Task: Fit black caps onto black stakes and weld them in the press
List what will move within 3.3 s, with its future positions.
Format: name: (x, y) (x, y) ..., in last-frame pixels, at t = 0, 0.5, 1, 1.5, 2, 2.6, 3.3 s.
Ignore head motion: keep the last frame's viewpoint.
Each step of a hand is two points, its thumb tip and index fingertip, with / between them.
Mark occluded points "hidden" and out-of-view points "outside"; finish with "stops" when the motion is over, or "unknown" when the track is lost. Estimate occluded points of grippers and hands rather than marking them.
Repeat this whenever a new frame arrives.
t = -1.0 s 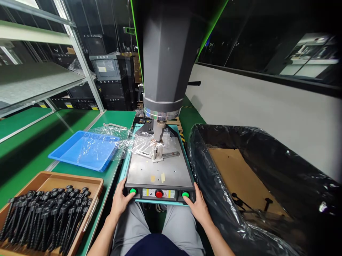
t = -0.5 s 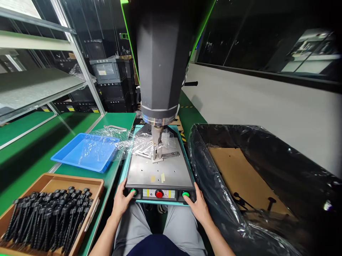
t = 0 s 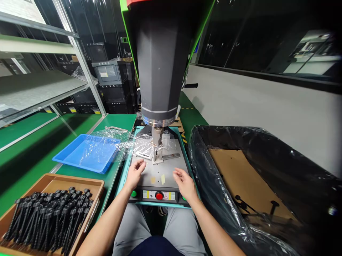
black capped stake: (157, 152) (157, 152) (156, 147) (160, 167) (156, 172) (155, 177) (155, 183)
left hand: (145, 163)/(144, 160) (147, 149)/(148, 152) (146, 147)/(147, 151) (154, 167)/(153, 164) (159, 186)/(158, 184) (158, 190)/(158, 188) (158, 191)/(158, 193)
right hand: (175, 174)/(174, 169) (161, 152)/(163, 144) (158, 146)/(158, 142) (158, 168)/(161, 163) (155, 174)/(153, 173) (153, 181)/(154, 180) (153, 185)/(156, 186)

